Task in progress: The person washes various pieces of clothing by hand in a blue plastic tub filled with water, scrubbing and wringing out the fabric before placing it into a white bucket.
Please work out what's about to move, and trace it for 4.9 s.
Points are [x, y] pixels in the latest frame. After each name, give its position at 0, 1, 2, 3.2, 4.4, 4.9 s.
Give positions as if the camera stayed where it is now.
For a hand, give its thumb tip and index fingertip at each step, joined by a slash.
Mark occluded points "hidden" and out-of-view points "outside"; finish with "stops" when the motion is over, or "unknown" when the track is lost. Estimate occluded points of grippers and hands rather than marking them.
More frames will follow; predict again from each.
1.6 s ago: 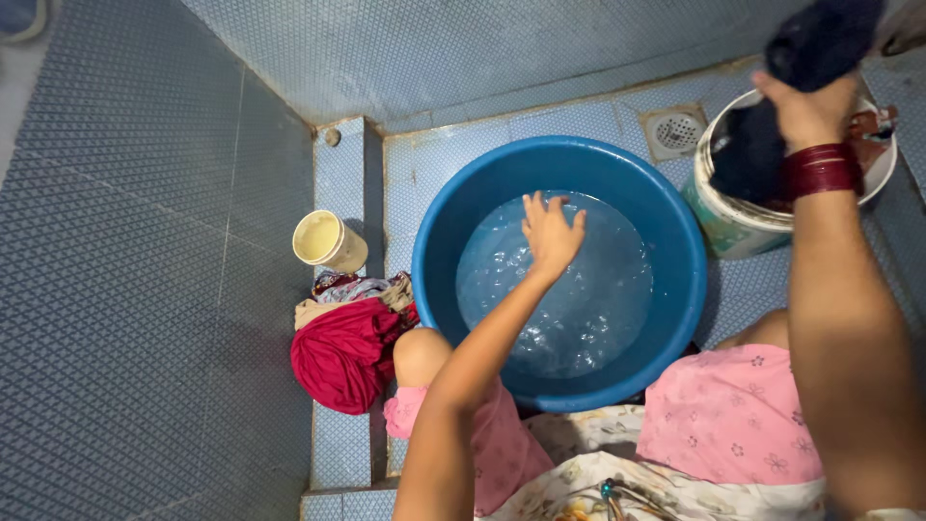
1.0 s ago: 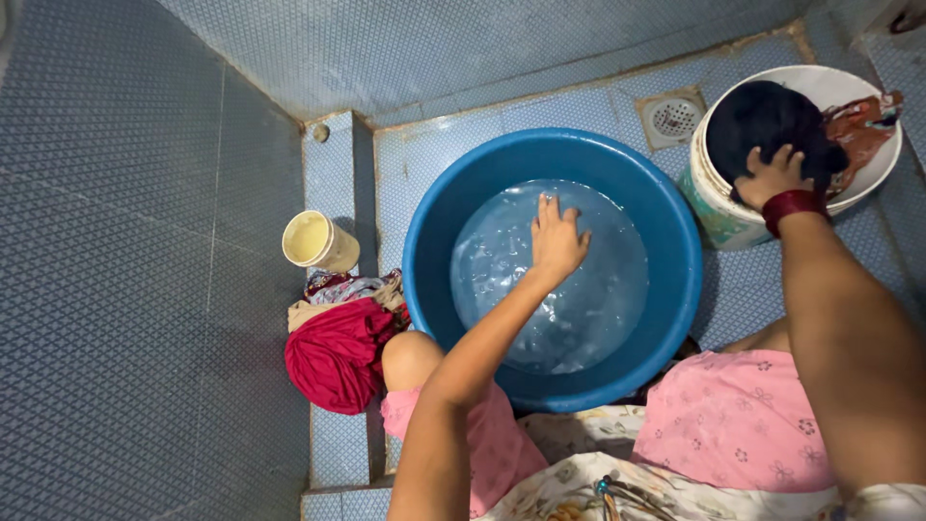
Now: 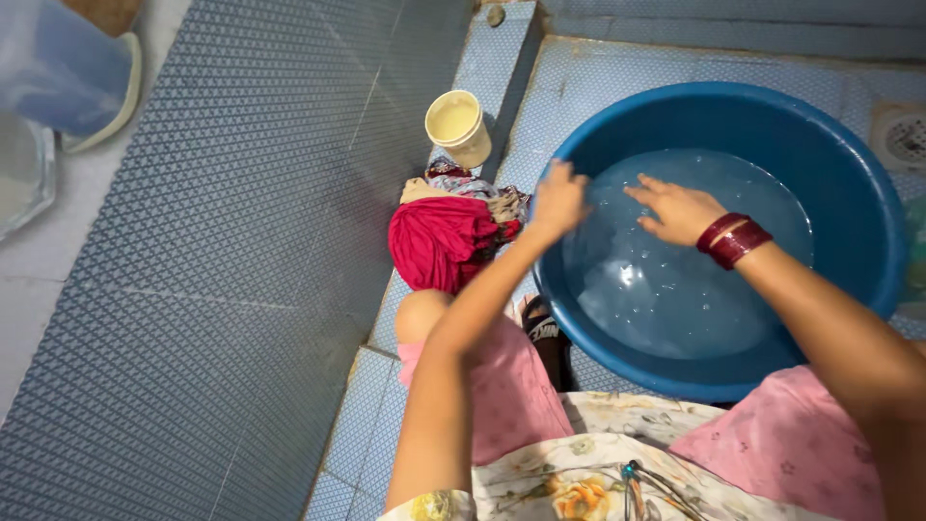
crimson red garment: [440, 242] [428, 243] [476, 182] [537, 214] [646, 120] [731, 186]
beige garment with black print: [422, 190] [422, 190] [459, 70] [639, 187] [676, 198] [770, 294]
left hand: [586, 212]/[580, 181] [477, 208]/[479, 200] [474, 98]/[460, 75] [483, 247]/[481, 189] [626, 50]/[609, 38] [697, 118]/[687, 98]
right hand: [644, 222]/[629, 188] [652, 240]/[638, 214] [660, 237]/[647, 209] [661, 247]/[652, 223] [661, 246]/[679, 211] [725, 226]/[730, 218]

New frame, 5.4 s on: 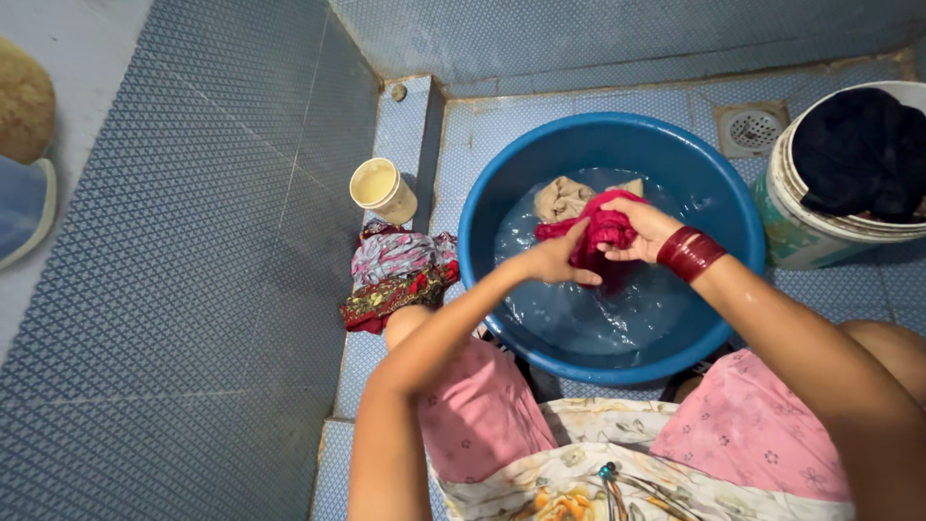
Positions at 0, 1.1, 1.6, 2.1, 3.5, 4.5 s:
crimson red garment: [600, 236] [595, 250] [618, 238] [614, 259] [612, 263] [591, 269]
left hand: [593, 283]/[580, 218] [584, 217]/[574, 200] [559, 229]/[551, 218] [603, 230]/[585, 181] [580, 230]/[581, 202] [585, 255]/[577, 244]
right hand: [607, 207]/[597, 215] [604, 223]/[604, 211] [653, 185]/[644, 181] [612, 212]/[610, 211] [668, 196]/[653, 182] [706, 204]/[718, 183]

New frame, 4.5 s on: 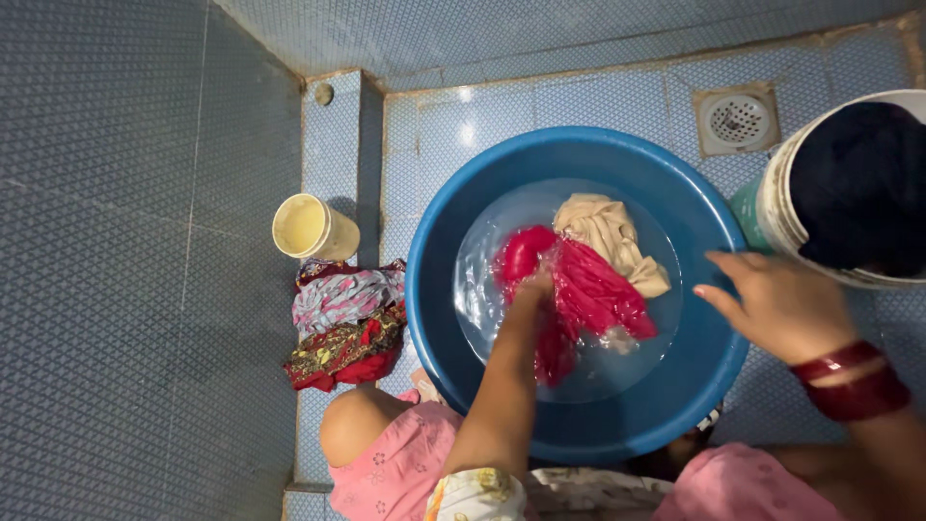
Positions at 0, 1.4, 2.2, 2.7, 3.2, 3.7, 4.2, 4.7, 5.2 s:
crimson red garment: [567, 294] [555, 216] [590, 322] [562, 301] [575, 320] [520, 257] [570, 285] [569, 334] [558, 391]
left hand: [559, 280]/[551, 264] [424, 190]/[404, 155] [621, 318]/[575, 223] [509, 271]/[507, 242] [527, 305]/[531, 283] [493, 189]/[493, 165] [558, 272]/[581, 241] [540, 321]/[558, 253] [550, 383]/[617, 320]
right hand: [700, 291]/[714, 256] [560, 276]/[576, 241] [591, 260]/[591, 250] [630, 275]/[631, 254] [632, 272]/[637, 251] [613, 274]/[616, 244] [549, 332]/[601, 213] [549, 304]/[549, 278] [550, 380]/[521, 346]

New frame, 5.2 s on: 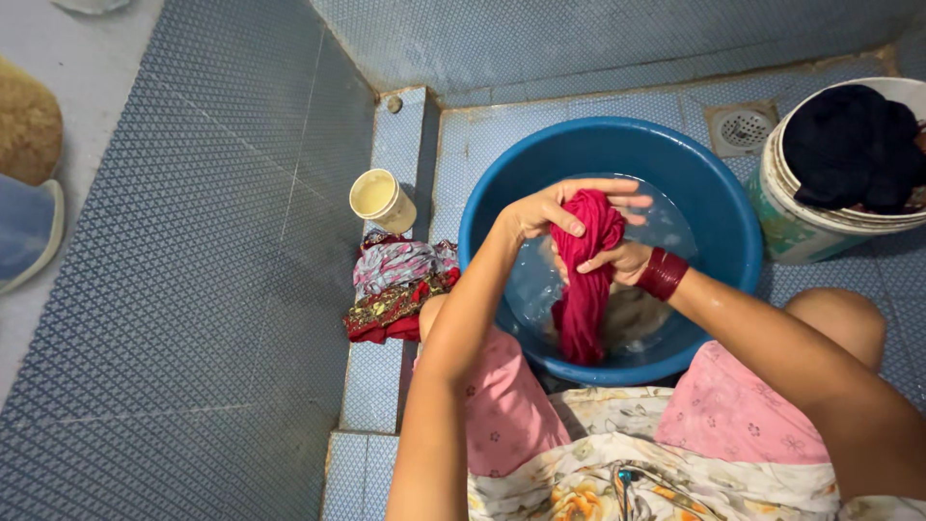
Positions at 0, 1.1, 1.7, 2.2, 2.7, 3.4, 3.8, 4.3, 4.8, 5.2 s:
crimson red garment: [586, 265] [595, 238] [613, 177] [619, 185] [588, 200] [589, 196] [621, 188] [665, 156] [668, 144] [662, 140]
left hand: [581, 232]/[631, 188] [601, 187]/[576, 147] [625, 206]/[558, 160] [617, 226]/[608, 202] [598, 217]/[587, 208] [617, 168]/[608, 160] [621, 168]/[607, 169] [640, 183]/[602, 137] [646, 195]/[611, 144] [636, 204]/[620, 173]
right hand: [579, 270]/[555, 249] [590, 203]/[603, 205] [580, 166]/[578, 168] [612, 182]/[605, 176] [604, 169]/[564, 143] [582, 232]/[563, 222] [578, 214]/[587, 201] [625, 154]/[616, 152] [613, 145]/[602, 145] [634, 146]/[623, 142]

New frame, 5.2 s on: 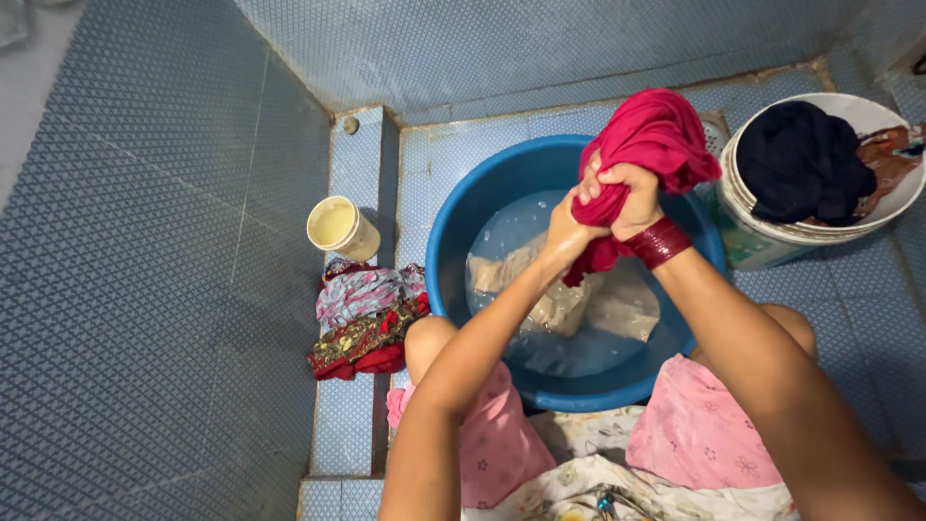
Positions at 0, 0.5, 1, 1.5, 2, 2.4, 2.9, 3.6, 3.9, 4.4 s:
crimson red garment: [637, 166] [618, 194] [508, 211] [521, 180] [572, 219] [539, 219] [548, 221] [563, 209] [584, 201] [760, 135]
beige garment with black print: [567, 294] [567, 294] [567, 294] [567, 294] [567, 294] [567, 294] [567, 294] [567, 294] [567, 294] [643, 303]
left hand: [613, 228]/[595, 196] [606, 209]/[590, 195] [538, 188]/[524, 183] [544, 179]/[523, 170] [575, 218]/[562, 199] [534, 197]/[524, 186] [532, 201]/[539, 176] [556, 204]/[530, 139] [570, 203]/[536, 154] [597, 277]/[596, 261]
right hand: [609, 174]/[599, 170] [600, 143]/[582, 149] [562, 215]/[541, 225] [581, 179]/[537, 182] [559, 225]/[534, 222] [539, 239]/[530, 252] [572, 280]/[583, 198] [540, 242]/[568, 195] [561, 211]/[578, 188] [719, 147]/[788, 129]

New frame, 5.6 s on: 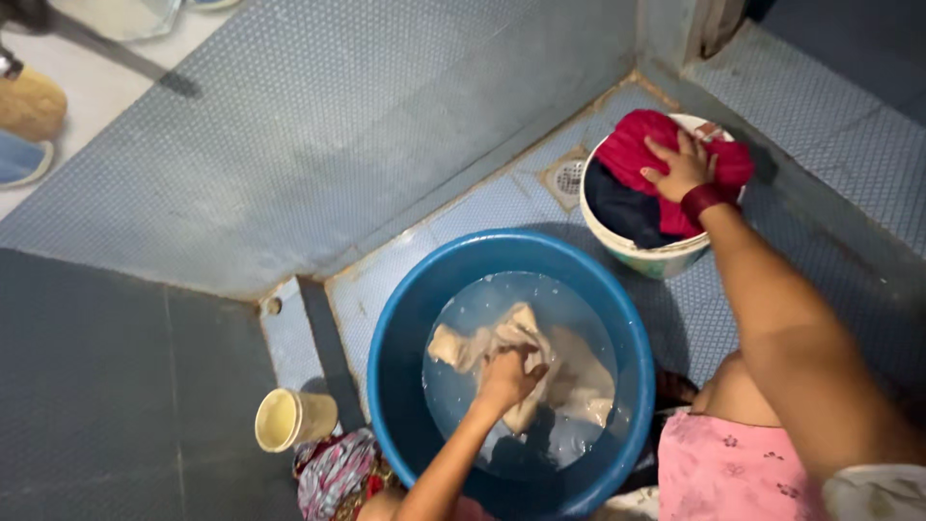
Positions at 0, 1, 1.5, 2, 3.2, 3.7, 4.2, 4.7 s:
crimson red garment: [668, 166] [681, 181] stops
beige garment with black print: [528, 369] [530, 375] [529, 356] [536, 352] [503, 342] [504, 329] [524, 324] [502, 358]
left hand: [546, 367]/[535, 346] [519, 349]/[506, 329] [551, 367]/[534, 357] [562, 410]/[550, 413] [450, 332]/[461, 326] [469, 322]/[448, 296] [500, 314]/[502, 314] [493, 309]/[490, 301]
right hand: [643, 174]/[648, 140] [542, 366]/[529, 341] [580, 341]/[568, 309] [587, 325]/[574, 296] [515, 333]/[526, 309] [513, 298]/[516, 295] [533, 251]/[525, 261] [510, 352]/[488, 286]

